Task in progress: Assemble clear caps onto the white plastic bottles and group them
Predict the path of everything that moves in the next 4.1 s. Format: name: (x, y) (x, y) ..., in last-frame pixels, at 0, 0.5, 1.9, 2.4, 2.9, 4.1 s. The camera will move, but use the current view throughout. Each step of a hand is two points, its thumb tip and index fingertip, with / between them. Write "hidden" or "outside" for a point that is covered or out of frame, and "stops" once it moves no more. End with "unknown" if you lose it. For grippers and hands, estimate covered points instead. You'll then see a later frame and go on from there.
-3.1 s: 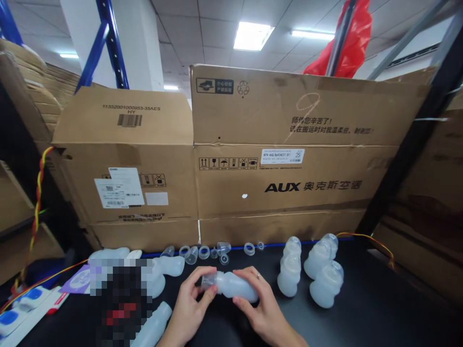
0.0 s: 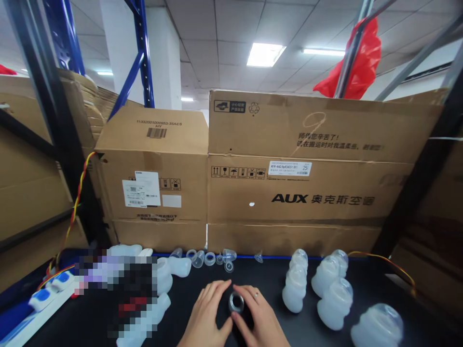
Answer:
translucent screw ring: (236, 303) (228, 307) (243, 311) (244, 300) (243, 294) (237, 304)
clear bottle nipple: (259, 256) hidden hidden (245, 297) (244, 290) (237, 295)
white plastic bottle: (163, 277) (163, 277) (163, 277) (188, 285) (215, 294) (235, 325)
left hand: (226, 319)/(234, 286) (230, 312)/(228, 301) (244, 320)/(252, 309) (181, 266)/(166, 252) (217, 297)/(212, 267) (236, 331)/(236, 293)
right hand: (239, 315)/(232, 289) (248, 262)/(252, 254) (252, 306)/(245, 308) (253, 293)/(249, 296) (246, 300)/(245, 284) (246, 313)/(242, 284)

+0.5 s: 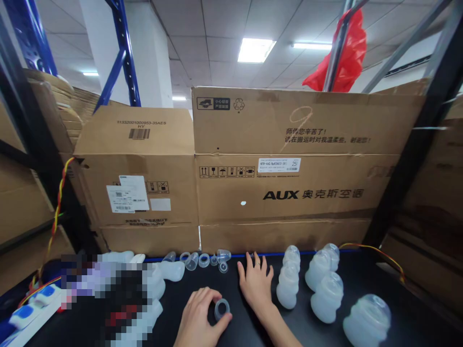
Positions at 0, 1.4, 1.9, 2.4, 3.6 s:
translucent screw ring: (221, 309) (236, 313) (236, 302) (235, 296) (228, 308)
clear bottle nipple: hidden hidden (235, 301) (234, 294) (224, 301)
white plastic bottle: (154, 282) (154, 282) (181, 290) (208, 297) (229, 327)
left hand: (224, 315)/(221, 304) (237, 323)/(244, 310) (170, 272)/(154, 259) (208, 301)/(203, 271) (228, 335)/(228, 296)
right hand: (242, 262)/(245, 254) (245, 307)/(237, 311) (245, 294)/(241, 297) (238, 302)/(237, 285) (236, 317)/(232, 286)

